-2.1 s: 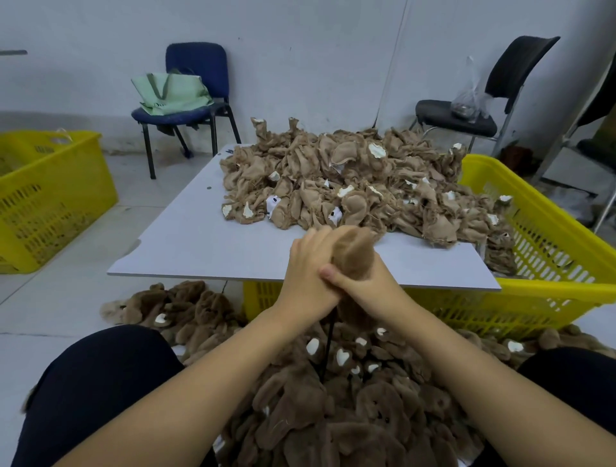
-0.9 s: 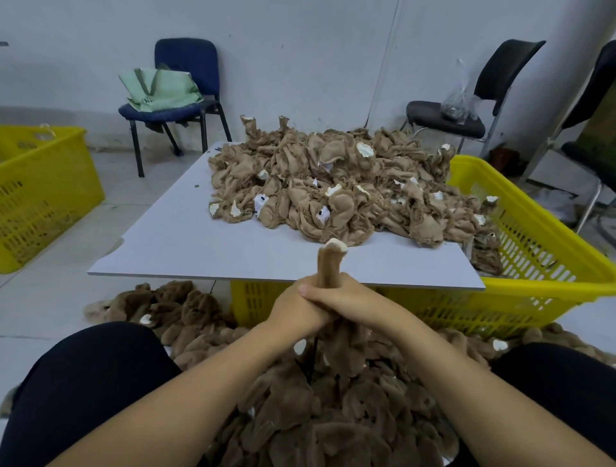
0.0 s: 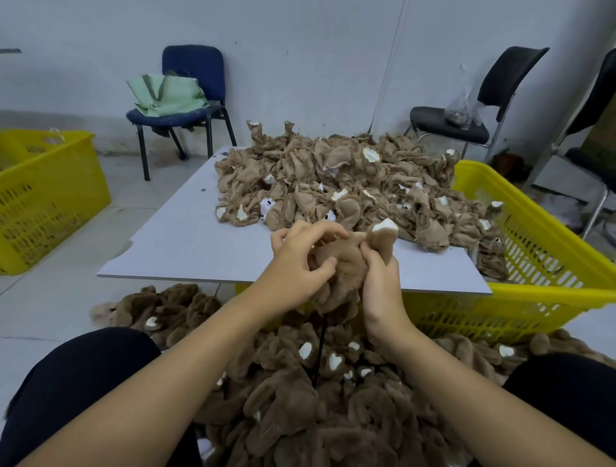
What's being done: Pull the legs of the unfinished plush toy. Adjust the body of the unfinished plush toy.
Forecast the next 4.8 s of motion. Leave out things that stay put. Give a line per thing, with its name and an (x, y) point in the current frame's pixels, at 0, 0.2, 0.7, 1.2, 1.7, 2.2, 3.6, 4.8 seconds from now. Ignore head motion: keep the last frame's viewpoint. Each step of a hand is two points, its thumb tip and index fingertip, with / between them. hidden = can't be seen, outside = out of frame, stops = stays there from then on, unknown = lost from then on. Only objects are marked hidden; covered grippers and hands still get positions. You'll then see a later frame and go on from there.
brown unstuffed plush toy: (344, 272) (354, 263) (341, 275) (339, 274) (337, 266) (328, 267) (339, 257) (345, 272)
left hand: (335, 257)/(352, 235) (338, 251)/(352, 232) (351, 266)/(346, 240) (344, 258)/(355, 253) (340, 269)/(342, 252) (334, 278)/(330, 261) (347, 261)/(338, 249) (347, 260)/(338, 248)
right hand: (364, 242)/(342, 242) (368, 237)/(349, 234) (345, 276)/(332, 271) (320, 246)/(321, 227) (316, 263)/(318, 262) (315, 279)/(315, 278) (343, 227)/(328, 241) (350, 218)/(329, 257)

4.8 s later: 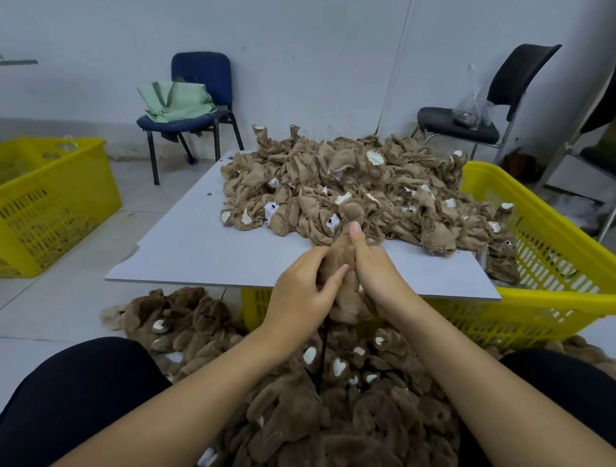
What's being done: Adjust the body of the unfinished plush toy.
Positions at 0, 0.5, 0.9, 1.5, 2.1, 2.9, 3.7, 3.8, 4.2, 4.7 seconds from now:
brown unstuffed plush toy: (346, 277) (348, 281) (344, 266) (334, 271) (350, 254) (343, 273) (343, 273) (344, 274) (342, 282) (338, 285)
left hand: (348, 265)/(339, 253) (353, 236)/(339, 268) (350, 271)/(349, 241) (367, 295)/(372, 262) (337, 261)/(344, 252) (332, 263)/(338, 244) (345, 252)/(345, 249) (342, 255)/(343, 252) (340, 258)/(337, 250) (335, 254)/(337, 249)
right hand: (352, 223)/(332, 262) (349, 220)/(329, 255) (354, 220)/(336, 248) (356, 263)/(352, 272) (371, 231)/(358, 219) (357, 277)/(356, 277) (353, 271)/(354, 269) (353, 273)/(355, 273) (351, 274)/(361, 257) (346, 266)/(340, 248)

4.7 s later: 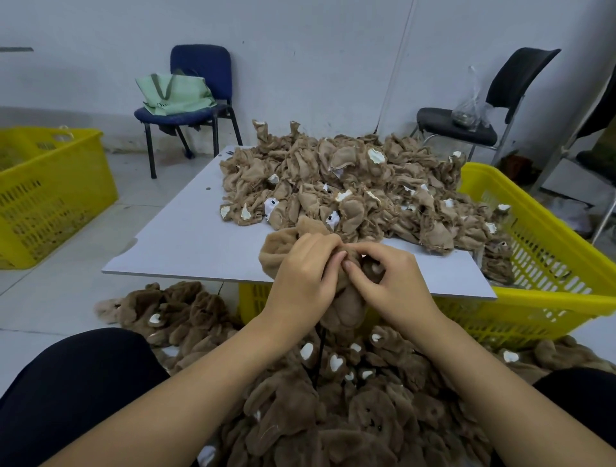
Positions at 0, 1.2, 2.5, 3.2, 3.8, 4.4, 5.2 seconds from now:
brown unstuffed plush toy: (339, 281) (340, 283) (337, 286) (340, 283) (334, 283) (341, 284) (336, 297)
left hand: (337, 250)/(339, 245) (344, 260)/(346, 259) (347, 256)/(338, 272) (357, 248)/(343, 269) (346, 256)/(332, 274) (352, 272)/(335, 289) (346, 272)/(334, 292)
right hand: (347, 262)/(341, 245) (354, 268)/(347, 262) (339, 279)/(336, 269) (348, 290)/(341, 282) (333, 294)/(331, 290) (339, 302)/(342, 308) (335, 313)/(342, 310)

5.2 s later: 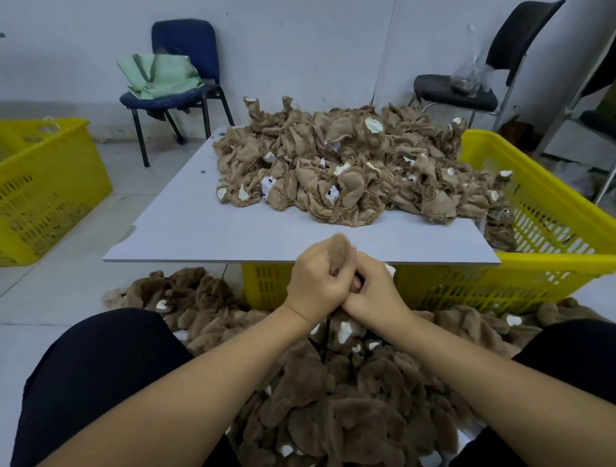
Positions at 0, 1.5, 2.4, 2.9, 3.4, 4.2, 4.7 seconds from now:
brown unstuffed plush toy: (340, 270) (339, 250) (336, 251) (343, 254) (340, 268) (341, 275) (340, 265)
left hand: (349, 244)/(338, 265) (341, 211)/(340, 227) (341, 225)/(344, 246) (358, 205)/(342, 234) (354, 225)/(334, 239) (363, 237)/(347, 254) (349, 202)/(343, 242)
right hand: (340, 285)/(347, 281) (339, 262)/(342, 257) (343, 273)/(350, 271) (335, 271)/(342, 277) (331, 291)/(335, 290) (333, 308)/(333, 301) (332, 289)/(337, 293)

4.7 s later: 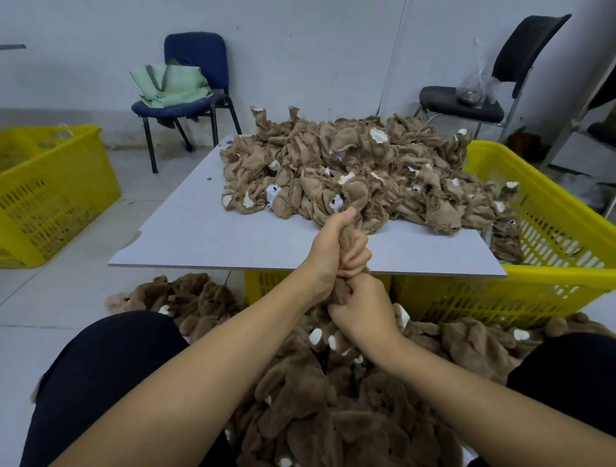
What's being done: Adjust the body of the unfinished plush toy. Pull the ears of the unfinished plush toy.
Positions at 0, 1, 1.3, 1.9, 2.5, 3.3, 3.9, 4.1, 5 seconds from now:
brown unstuffed plush toy: (343, 274) (339, 269) (343, 274) (333, 247) (330, 250) (340, 269) (354, 264) (355, 261) (351, 285)
left hand: (353, 211)/(345, 251) (337, 206)/(351, 234) (329, 214)/(353, 244) (326, 224)/(314, 224) (345, 261)/(315, 216) (335, 250)/(324, 236) (343, 243)/(341, 238) (338, 233)/(345, 227) (355, 255)/(352, 236)
right hand: (334, 298)/(339, 303) (332, 298)/(334, 304) (334, 300)/(335, 303) (360, 266)/(353, 270) (347, 265)/(347, 265) (346, 281)/(340, 262) (361, 243)/(355, 239) (367, 239)/(359, 231) (352, 263)/(339, 262)

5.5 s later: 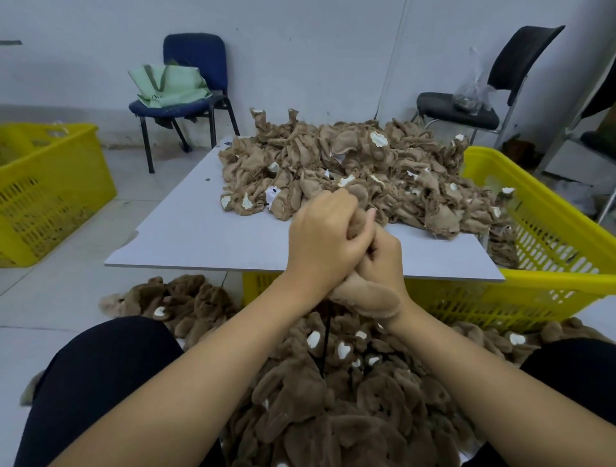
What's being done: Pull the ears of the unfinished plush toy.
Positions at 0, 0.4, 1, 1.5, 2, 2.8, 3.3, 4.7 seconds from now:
brown unstuffed plush toy: (356, 270) (345, 290) (347, 294) (347, 294) (350, 293) (346, 294) (353, 297) (339, 298)
left hand: (366, 206)/(343, 225) (351, 227)/(333, 243) (359, 241)/(340, 253) (356, 245)/(348, 245) (357, 235)/(339, 244) (356, 238)/(344, 263) (366, 247)/(350, 277) (347, 240)/(338, 246)
right hand: (349, 229)/(341, 243) (341, 258)/(333, 262) (347, 270)/(329, 263) (342, 266)/(325, 257) (351, 264)/(338, 266) (345, 271)/(342, 281) (339, 270)/(335, 281) (335, 275)/(339, 287)

